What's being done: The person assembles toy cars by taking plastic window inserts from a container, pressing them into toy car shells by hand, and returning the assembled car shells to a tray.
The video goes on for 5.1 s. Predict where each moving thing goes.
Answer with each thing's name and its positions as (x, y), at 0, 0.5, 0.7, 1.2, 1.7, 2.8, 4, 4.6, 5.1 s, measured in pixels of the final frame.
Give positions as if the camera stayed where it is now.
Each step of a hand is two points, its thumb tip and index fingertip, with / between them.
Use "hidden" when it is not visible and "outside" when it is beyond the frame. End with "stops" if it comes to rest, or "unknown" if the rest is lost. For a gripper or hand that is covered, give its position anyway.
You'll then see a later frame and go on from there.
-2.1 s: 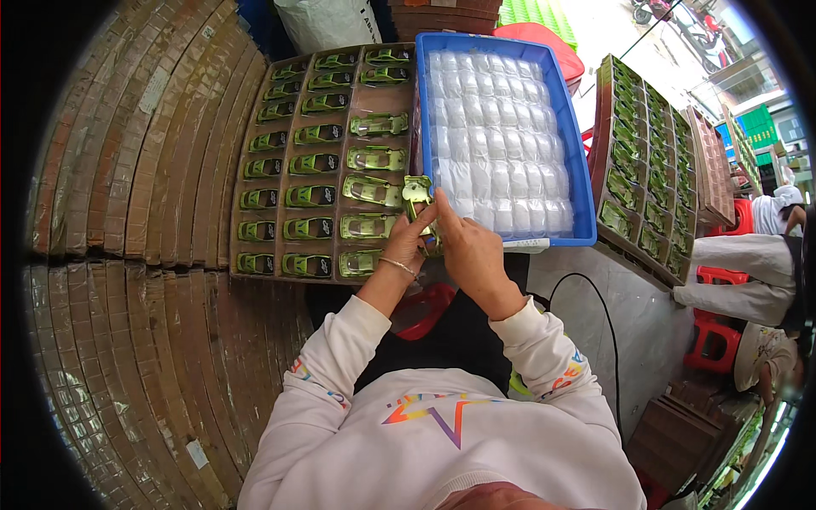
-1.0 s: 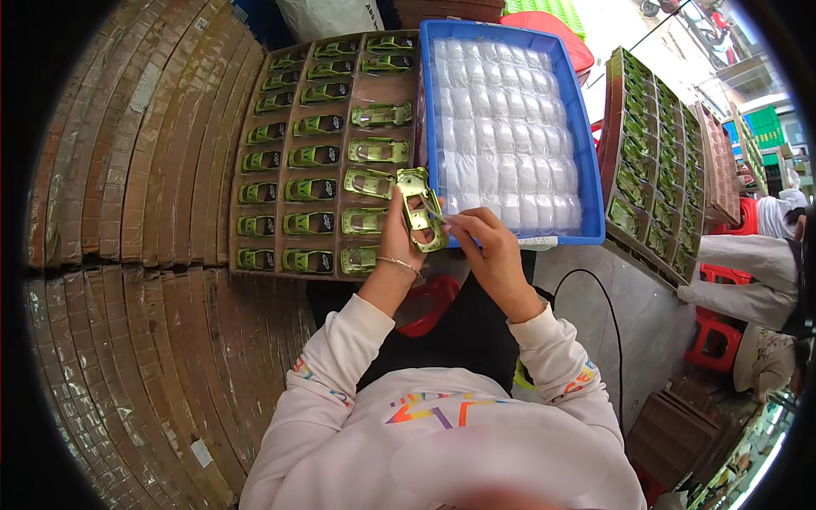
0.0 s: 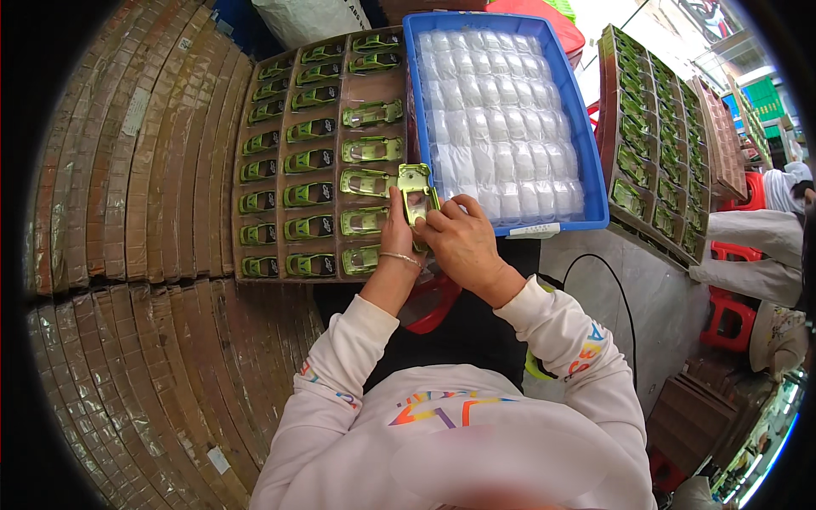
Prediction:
green toy car shell: (418, 203) (411, 192) (416, 192) (409, 199) (420, 203) (354, 107) (375, 86) stops
green toy car shell: (375, 61) (375, 61) (375, 61) (375, 61) (375, 61) (375, 61) (379, 63) (369, 67) (395, 189)
clear plastic window insert: (420, 209) (412, 201) (416, 201) (409, 203) (420, 206) (350, 113) hidden hidden hidden
clear plastic window insert: hidden hidden hidden hidden hidden hidden (449, 193) (464, 174) (404, 210)
left hand: (388, 188)/(419, 192) (411, 193)/(418, 191) (413, 204)/(416, 200) (404, 204)/(410, 188) (414, 217)/(412, 190) (335, 111)/(335, 102) (364, 81)/(365, 60) (352, 82)/(352, 72) (363, 173)/(404, 171)
right hand: (433, 236)/(424, 230) (430, 231)/(420, 225) (432, 234)/(424, 229) (433, 225)/(424, 210) (426, 223)/(425, 204) (457, 219)/(453, 189) (454, 192)/(453, 192) (485, 168)/(475, 169) (424, 222)/(421, 214)

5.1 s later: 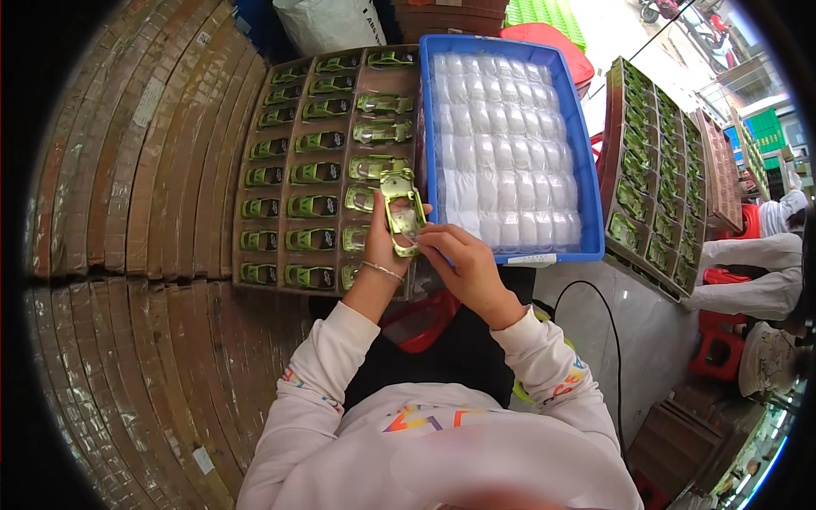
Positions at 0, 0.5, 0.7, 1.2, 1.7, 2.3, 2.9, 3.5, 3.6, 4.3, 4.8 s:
green toy car shell: (403, 213) (410, 230) (410, 231) (409, 224) (409, 209) (402, 210) (409, 211) (411, 201) (410, 201) (399, 209) (388, 203)
clear plastic window insert: (411, 235) (409, 235) (408, 234) (406, 227) (405, 216) (399, 217) (406, 216) (406, 207) (406, 206) (397, 213) (386, 207)
left hand: (372, 192)/(412, 194) (381, 208)/(417, 213) (380, 209)/(416, 216) (375, 205)/(416, 210) (402, 220)/(409, 210) (395, 226)/(403, 216) (376, 199)/(410, 204) (403, 210)/(409, 214) (405, 212)/(407, 219) (397, 226)/(403, 222) (389, 221)/(392, 200)
right hand: (429, 248)/(426, 240) (427, 267)/(422, 258) (426, 268)/(418, 261) (423, 266)/(417, 258) (425, 258)/(420, 253) (422, 260)/(413, 248) (427, 255)/(417, 238) (426, 248)/(424, 247) (426, 248)/(425, 245) (425, 246)/(413, 241) (460, 258)/(444, 246)

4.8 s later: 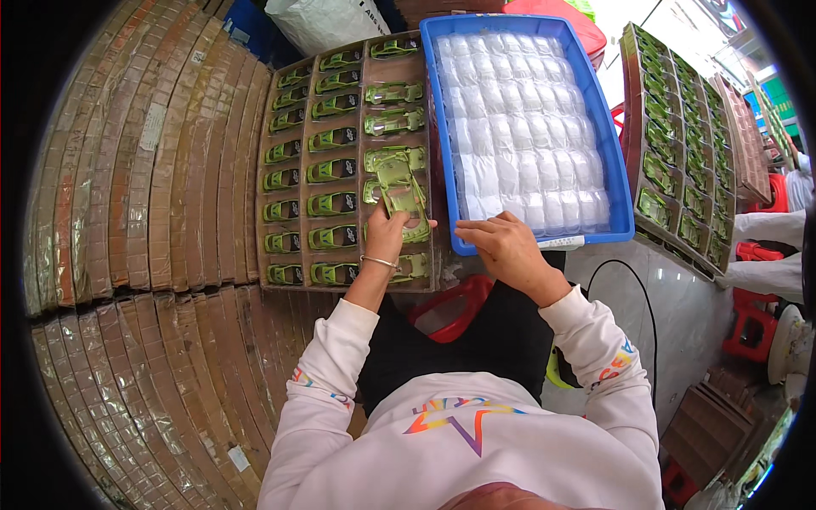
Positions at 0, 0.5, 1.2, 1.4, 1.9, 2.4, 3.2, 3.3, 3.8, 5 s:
green toy car shell: (402, 195) (393, 172) (393, 70) stops
green toy car shell: (394, 47) (394, 47) (394, 47) (394, 47) (399, 47) (356, 27) (428, 225) (432, 233) (427, 235) (445, 210)
clear plastic window insert: (403, 199) (391, 178) hidden hidden hidden hidden hidden hidden hidden hidden
left hand: (406, 212)/(408, 190) (396, 187)/(393, 174) (372, 77)/(380, 70) (372, 73)/(384, 66) (385, 58)/(395, 53) (362, 41)/(346, 39) (407, 218)/(434, 208) (410, 224)/(438, 216) (407, 226)/(430, 217) (415, 196)/(447, 189)
right hand: (481, 246)/(463, 235) (501, 217)/(492, 209) (532, 195)/(527, 176) (533, 193)/(528, 171) (531, 191)/(527, 171) (534, 184)/(539, 160) (522, 182)/(523, 153) (524, 180)/(524, 152) (525, 187)/(534, 158) (474, 231)/(473, 223)

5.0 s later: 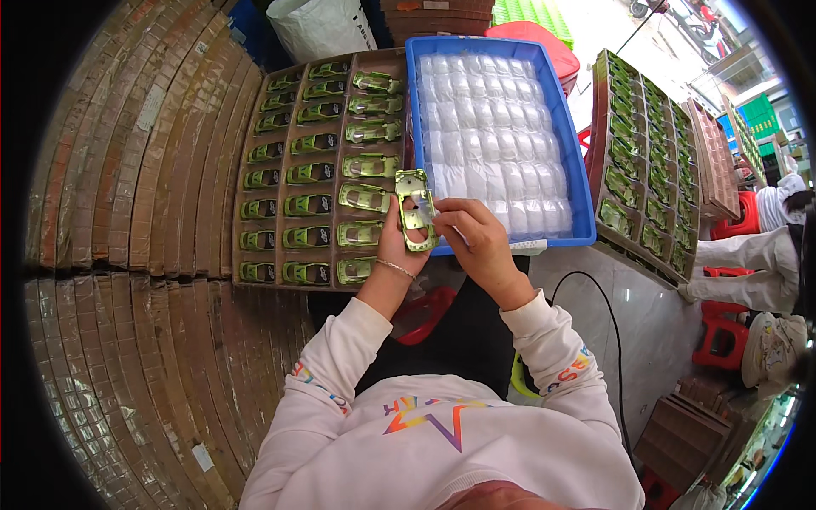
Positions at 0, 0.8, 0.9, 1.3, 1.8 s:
left hand: (389, 198)/(419, 193) (393, 196)/(426, 193) (394, 196)/(428, 193) (399, 191)/(430, 191) (418, 193)/(427, 194)
right hand: (443, 228)/(442, 219) (435, 244)/(423, 235) (433, 244)/(424, 233) (434, 242)/(421, 230) (438, 237)/(435, 238)

